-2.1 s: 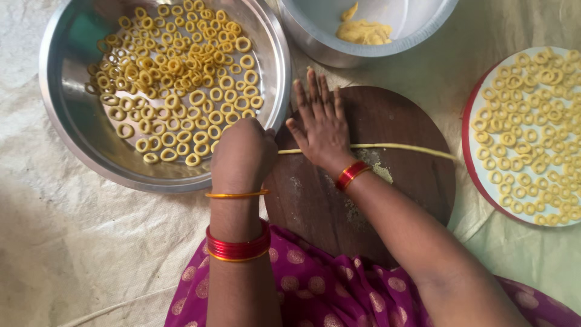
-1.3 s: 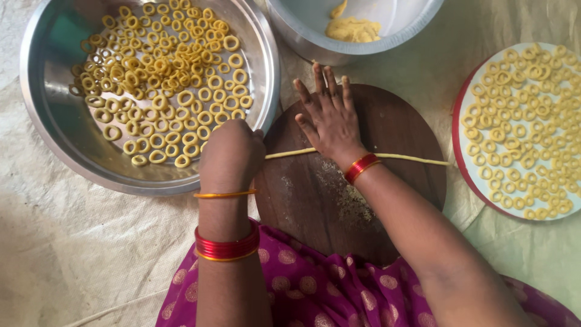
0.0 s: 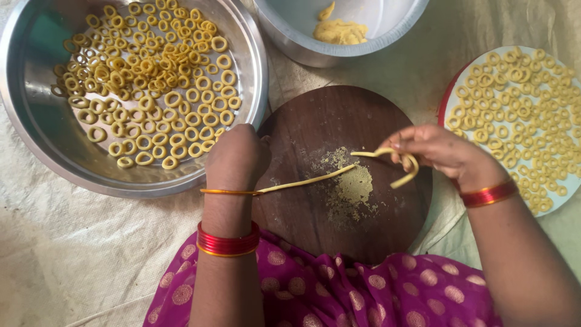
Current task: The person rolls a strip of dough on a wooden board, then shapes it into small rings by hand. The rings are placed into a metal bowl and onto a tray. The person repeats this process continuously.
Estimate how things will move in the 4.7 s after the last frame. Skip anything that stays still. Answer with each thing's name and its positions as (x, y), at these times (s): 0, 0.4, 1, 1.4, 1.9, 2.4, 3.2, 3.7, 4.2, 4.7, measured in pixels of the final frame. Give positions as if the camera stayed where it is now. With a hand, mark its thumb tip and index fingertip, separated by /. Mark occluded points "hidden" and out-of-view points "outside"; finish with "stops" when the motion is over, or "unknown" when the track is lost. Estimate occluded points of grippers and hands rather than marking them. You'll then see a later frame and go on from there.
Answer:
long yellow dough strip: (306, 182) (306, 182) (306, 182) (306, 182) (294, 184) (325, 180) (349, 177) (352, 193) (352, 173) (366, 189)
wavy yellow dough strip: (399, 153) (336, 123) (346, 134) (355, 128) (348, 122) stops
left hand: (267, 140)/(250, 144) (264, 142)/(246, 148) (297, 148)/(290, 147) (294, 144)/(296, 144) (291, 144)/(295, 142) (272, 135)/(275, 133) (293, 156)/(291, 159) (286, 150)/(282, 151) (280, 138)/(285, 136) (279, 121)/(276, 123)
right hand: (392, 146)/(383, 151) (351, 131)/(339, 122) (382, 134)/(379, 125) (386, 124)/(389, 117) (333, 179)/(332, 172) (361, 182)/(357, 174) (355, 162)/(363, 126) (366, 208)/(366, 165) (365, 175)/(365, 137) (311, 213)/(309, 173)

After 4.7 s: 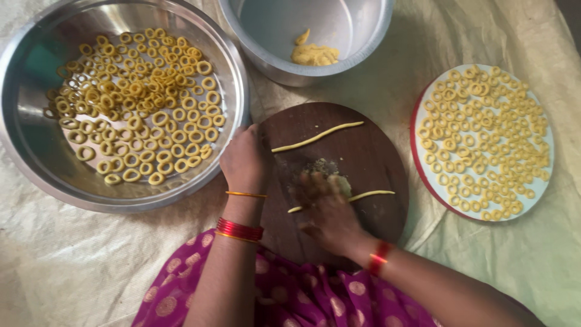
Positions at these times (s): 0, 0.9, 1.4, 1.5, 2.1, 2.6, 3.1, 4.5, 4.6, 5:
long yellow dough strip: (347, 199) (336, 178) (334, 212) (332, 213) (338, 214) (342, 191) (342, 169) (344, 178) (344, 177) (346, 207)
left hand: (263, 138)/(260, 140) (261, 133)/(256, 135) (256, 135)/(246, 126) (257, 135)/(245, 127) (258, 138)/(246, 132) (259, 139)/(244, 129) (252, 139)/(240, 133) (245, 127)/(236, 122) (245, 125)/(236, 122) (252, 132)/(244, 125)
right hand: (297, 225)/(294, 186) (261, 166)/(268, 127) (325, 226)/(324, 190) (333, 217)/(333, 183) (336, 223)/(340, 185) (339, 189)/(351, 148) (345, 142)/(351, 110) (268, 160)/(279, 121) (265, 164)/(274, 125) (304, 206)/(310, 164)

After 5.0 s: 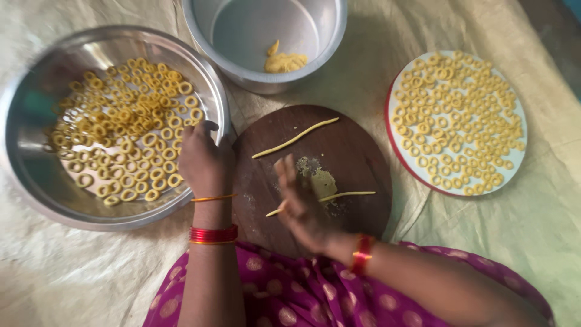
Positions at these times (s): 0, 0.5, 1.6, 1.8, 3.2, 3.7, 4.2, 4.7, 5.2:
long yellow dough strip: (321, 200) (299, 189) (317, 192) (316, 179) (324, 183) (334, 178) (335, 173) (333, 169) (326, 173)
left hand: (222, 138)/(213, 132) (272, 188)/(260, 177) (300, 193)/(297, 188) (301, 182)/(303, 175) (298, 181)/(300, 175) (308, 199)/(310, 183) (309, 198)/(310, 193) (309, 197)/(313, 192) (305, 188)/(308, 184)
right hand: (279, 204)/(284, 162) (325, 181)/(323, 172) (306, 202)/(302, 185) (324, 183)/(319, 173) (320, 185)/(316, 177) (340, 176)/(333, 171) (350, 166)/(343, 167) (344, 169)/(340, 159) (329, 178)/(325, 167)

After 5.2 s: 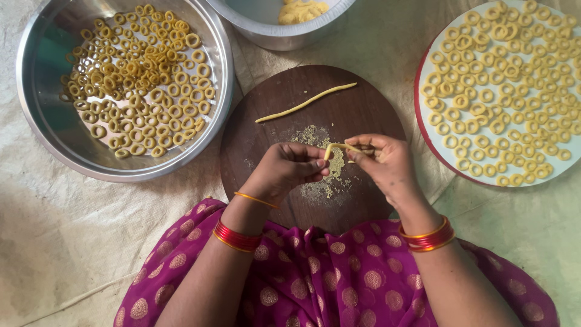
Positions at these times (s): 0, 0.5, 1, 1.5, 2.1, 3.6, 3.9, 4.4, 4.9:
long yellow dough strip: (347, 147) (342, 155) (340, 155) (345, 163) (356, 164) stops
small dough ring: hidden hidden hidden hidden (325, 142) (325, 141) (311, 137) (299, 130) (242, 142)
left hand: (320, 162)/(325, 158) (323, 154)/(322, 142) (330, 155)/(327, 144) (331, 156)/(333, 149) (322, 154)/(322, 138) (317, 147)/(323, 144) (309, 147)/(310, 144) (295, 135)/(299, 135) (240, 144)/(235, 142)
right hand: (352, 154)/(348, 141) (340, 157)/(340, 151) (339, 159)/(335, 152) (344, 156)/(337, 154) (362, 147)/(353, 147) stops

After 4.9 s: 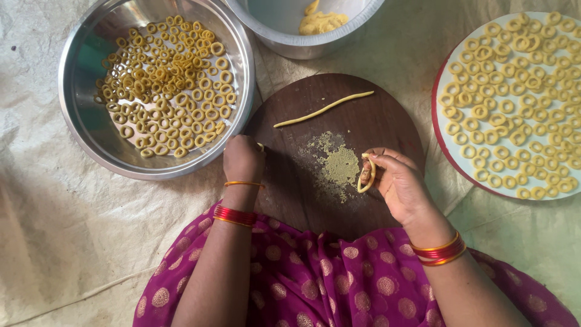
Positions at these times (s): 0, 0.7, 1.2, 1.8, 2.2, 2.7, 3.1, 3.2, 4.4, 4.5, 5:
long yellow dough strip: (372, 174) (361, 172) (349, 173) (354, 155) (359, 155) (359, 156) (360, 159) (360, 159) (352, 159) stops
left hand: (259, 149)/(254, 147) (324, 156)/(314, 146) (340, 162)/(337, 145) (333, 159)/(336, 161) (345, 172)/(345, 176) (342, 172)/(346, 174) (343, 179)/(344, 177) (343, 177)/(345, 177) (344, 160)/(342, 154) (343, 159)/(342, 152) (347, 162)/(350, 150)
right hand: (376, 156)/(370, 155) (371, 155)/(356, 157) (360, 155)/(356, 152) (368, 159)/(365, 152) (372, 157)/(368, 149) (373, 156)/(370, 148) (375, 156)/(372, 147) (375, 155)/(373, 146) (354, 166)/(349, 160) stops

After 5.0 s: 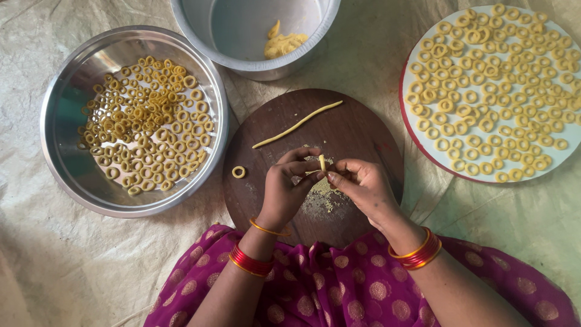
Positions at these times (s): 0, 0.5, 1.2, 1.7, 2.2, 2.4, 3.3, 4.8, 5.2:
long yellow dough strip: (329, 172) (334, 178) (350, 178) (351, 178) (350, 178) (351, 178) (336, 181) (328, 172) (321, 171)
small dough ring: hidden hidden (319, 165) (322, 165) (316, 169) (322, 170) (313, 174) hidden (242, 185)
left hand: (323, 175)/(324, 163) (320, 173)/(323, 166) (313, 170)/(321, 168) (311, 165)/(322, 161) (320, 177)/(319, 175) (316, 172)/(322, 171) (303, 165)/(314, 175) (254, 166)/(255, 164) (323, 172)/(311, 155)
right hand: (331, 177)/(326, 173) (331, 175)/(329, 176) (348, 161)/(342, 164) (347, 162)/(341, 166) (346, 163)/(341, 166) (346, 164)/(341, 167) (335, 171)/(329, 167) (360, 149)/(327, 160) (367, 162)/(326, 164)

